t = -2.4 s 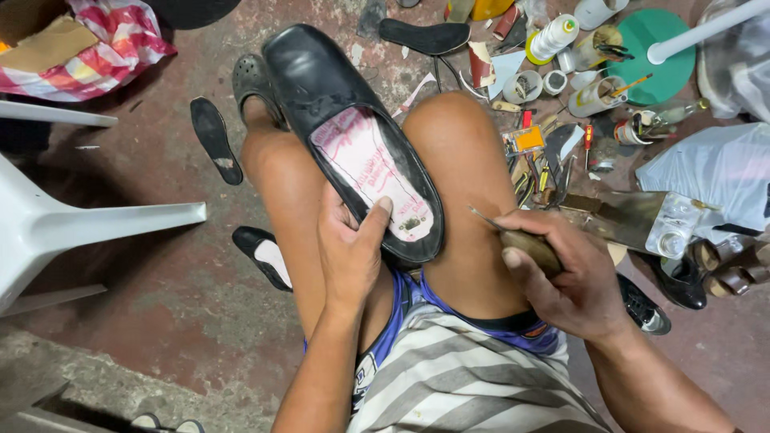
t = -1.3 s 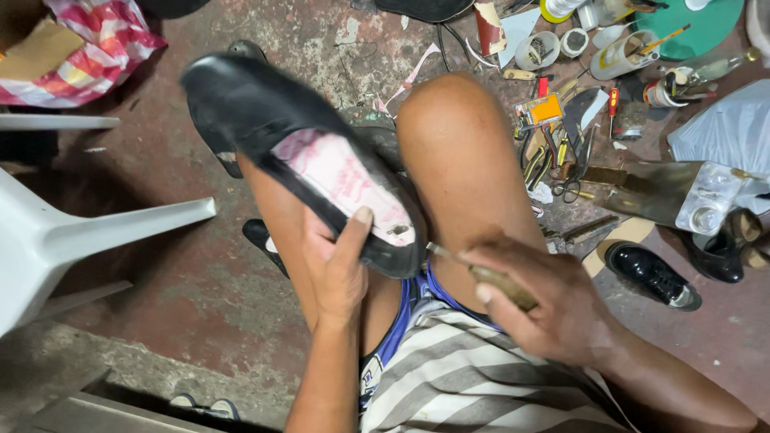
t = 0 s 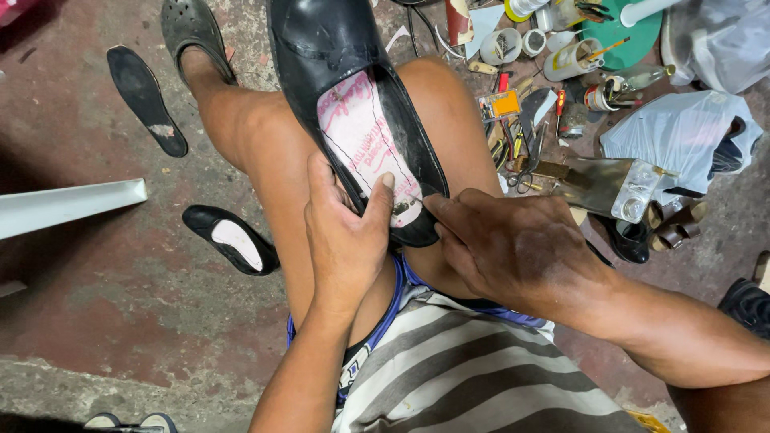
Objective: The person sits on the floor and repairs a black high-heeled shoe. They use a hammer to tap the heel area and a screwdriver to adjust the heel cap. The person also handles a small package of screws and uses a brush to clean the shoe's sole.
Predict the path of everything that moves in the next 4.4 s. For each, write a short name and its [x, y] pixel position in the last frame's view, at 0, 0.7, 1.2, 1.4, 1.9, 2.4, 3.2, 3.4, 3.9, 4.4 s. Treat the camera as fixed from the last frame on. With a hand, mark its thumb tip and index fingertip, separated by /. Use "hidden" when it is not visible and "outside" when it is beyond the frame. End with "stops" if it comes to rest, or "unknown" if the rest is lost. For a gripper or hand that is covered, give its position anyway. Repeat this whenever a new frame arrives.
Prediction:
black high-heeled shoe with pink printed lining: [355, 120] [353, 125] [354, 108] [339, 99] [267, 235] [321, 167] [383, 134] [383, 132] [382, 128] [373, 128]
awl with wooden handle: [428, 212] hidden hidden hidden [421, 301] [457, 231] hidden hidden hidden hidden
left hand: [384, 177]/[351, 150] [383, 172]/[348, 137] [380, 175]/[347, 146] [375, 171]/[338, 131] [345, 234]/[314, 195] [376, 198]/[350, 171] [392, 189]/[352, 145] [390, 186]/[349, 143] [388, 180]/[362, 163] [386, 177]/[349, 145]
right hand: [444, 246]/[434, 204] [440, 242]/[427, 199] [434, 229]/[417, 196] [431, 238]/[423, 189] [408, 322]/[415, 272] [444, 252]/[444, 219] [444, 237]/[420, 197] [441, 232]/[421, 199] [436, 226]/[413, 190] [431, 222]/[416, 187]

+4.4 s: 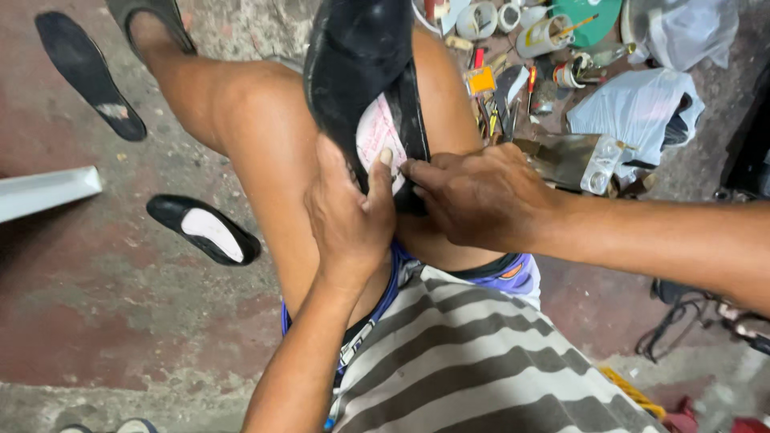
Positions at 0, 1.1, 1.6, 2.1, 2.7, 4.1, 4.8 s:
black high-heeled shoe with pink printed lining: [371, 102] [340, 95] outside [155, 46] [189, 40] [399, 190] [423, 174]
awl with wooden handle: hidden [537, 119] [481, 140] [473, 139] [464, 137] stops
clear and orange package of screws: [480, 81] [480, 81] [480, 81] [480, 81] [481, 91] [569, 216] [555, 191]
left hand: [383, 156]/[344, 121] [390, 160]/[330, 102] [296, 78]/[278, 41] [233, 93]/[226, 69] [248, 77]/[230, 53] [423, 251]/[387, 255] [486, 210]/[477, 178]
right hand: [427, 203]/[411, 167] [539, 121]/[531, 117] [462, 150]/[459, 156] [454, 142]/[460, 140] [482, 107]/[486, 77] [557, 251]/[560, 178] [575, 226]/[566, 131]

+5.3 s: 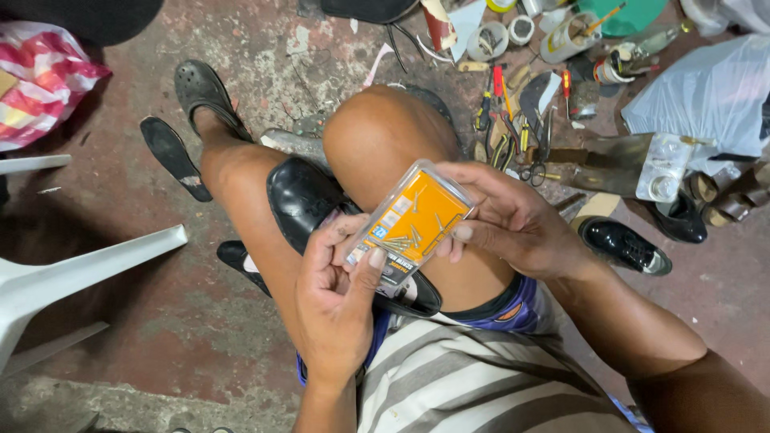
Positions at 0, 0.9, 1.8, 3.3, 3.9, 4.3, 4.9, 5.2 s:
clear and orange package of screws: [409, 229] [404, 225] [406, 212] [408, 193] [444, 164] [506, 130] [529, 128] [539, 108]
small metal screw: hidden hidden hidden [402, 232] [347, 259] [277, 273] [330, 267] [403, 243]
left hand: [379, 251]/[367, 221] [357, 239]/[362, 215] [401, 255]/[373, 210] [397, 242]/[387, 223] [330, 260]/[337, 256] [263, 274]/[272, 276] [335, 262]/[318, 263] [404, 252]/[384, 244]
right hand: [459, 232]/[432, 171] [470, 206]/[421, 182] [447, 215]/[426, 178] [441, 212]/[433, 182] [480, 179]/[468, 154] [529, 140]/[520, 130] [552, 157]/[534, 163] [518, 198]/[508, 189]

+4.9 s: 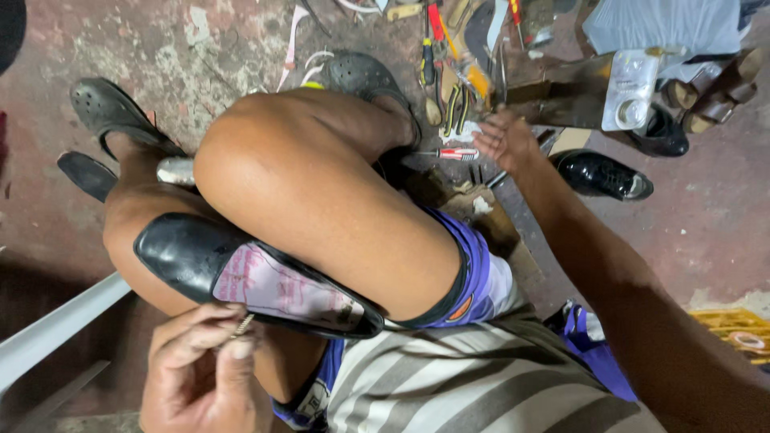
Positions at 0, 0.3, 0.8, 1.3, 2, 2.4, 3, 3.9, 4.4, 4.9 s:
black high-heeled shoe with pink printed lining: [259, 277] [259, 277] [259, 277] [259, 277] [207, 237] [215, 216] [220, 219] stops
clear and orange package of screws: [472, 72] [471, 49] stops
small metal screw: [244, 325] [313, 280] [323, 280] [377, 272] [340, 263] [301, 287] [310, 278] stops
left hand: [247, 317]/[230, 323] [318, 288]/[290, 290] [323, 296]/[291, 299] [330, 321]/[297, 306] [283, 305]/[268, 275] [286, 293]/[267, 263] [282, 297]/[268, 259] [288, 291]/[273, 259] [288, 288]/[272, 254] [283, 289]/[257, 234]
right hand: [502, 100]/[486, 109] [448, 178]/[437, 170] [335, 267]/[320, 278] [386, 273]/[380, 261] [364, 278]/[356, 263] [314, 282]/[300, 274] [333, 278]/[312, 270] [330, 282]/[317, 267] [322, 283]/[316, 267] [330, 285]/[303, 264]

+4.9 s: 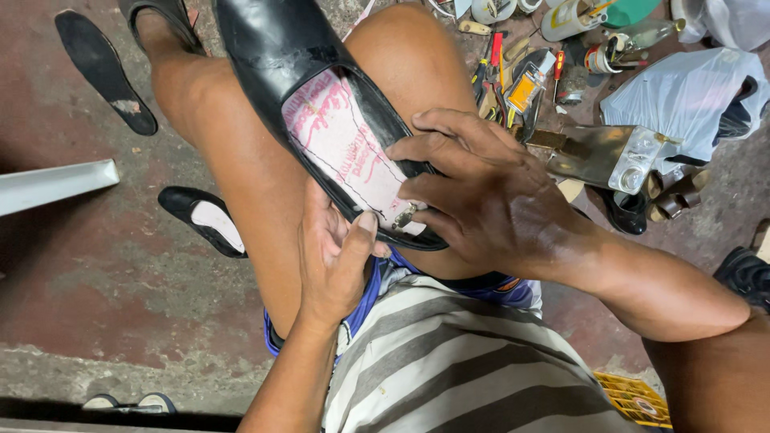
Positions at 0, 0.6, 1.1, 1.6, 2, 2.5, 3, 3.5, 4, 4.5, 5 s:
black high-heeled shoe with pink printed lining: [327, 120] [293, 102] [269, 14] [282, 34] [262, 40] [276, 84] [281, 83] [278, 81] [257, 83] [254, 82] [266, 83]
T-shaped metal hammer: [546, 191] [546, 191] [546, 191] [546, 191] [546, 191] [546, 191] [546, 191] [546, 191] [546, 191] [522, 209] [539, 195]
left hand: [368, 215]/[345, 153] [344, 198]/[329, 142] [285, 92]/[302, 60] [315, 103]/[295, 75] [309, 110]/[267, 48] [350, 121]/[346, 103] [356, 119]/[353, 101] [345, 113]/[344, 97] [316, 123]/[312, 115] [300, 128]/[296, 120] [322, 121]/[317, 109]
right hand: [421, 227]/[413, 194] [482, 207]/[476, 147] [394, 120]/[400, 47] [386, 114]/[378, 58] [373, 116]/[360, 70] [383, 103]/[371, 71] [387, 111]/[370, 72] [489, 81]/outside [566, 142]/[567, 131] [508, 202]/[510, 204] [513, 196]/[508, 176]

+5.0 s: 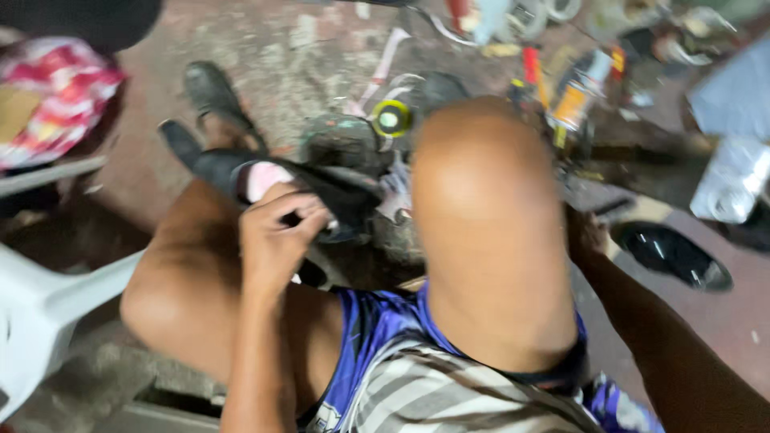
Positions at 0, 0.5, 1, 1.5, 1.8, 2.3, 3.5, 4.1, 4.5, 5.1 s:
T-shaped metal hammer: [596, 216] [619, 212] [688, 200] [419, 249] [396, 246] [409, 253] [429, 250] [433, 246] [438, 248] [432, 233]
left hand: [321, 214]/[314, 206] [342, 217]/[333, 198] [345, 213]/[336, 196] [339, 209]/[336, 194] [341, 206]/[338, 195] [337, 205]/[338, 193] [343, 213]/[335, 197] stops
right hand: [565, 219]/[557, 197] [584, 216]/[588, 200] [690, 174]/[717, 128] [450, 303]/[440, 249] [428, 290]/[420, 237] [433, 296]/[425, 246] [444, 297]/[439, 259] [447, 295]/[448, 257] [447, 293]/[443, 253] [452, 278]/[453, 245]

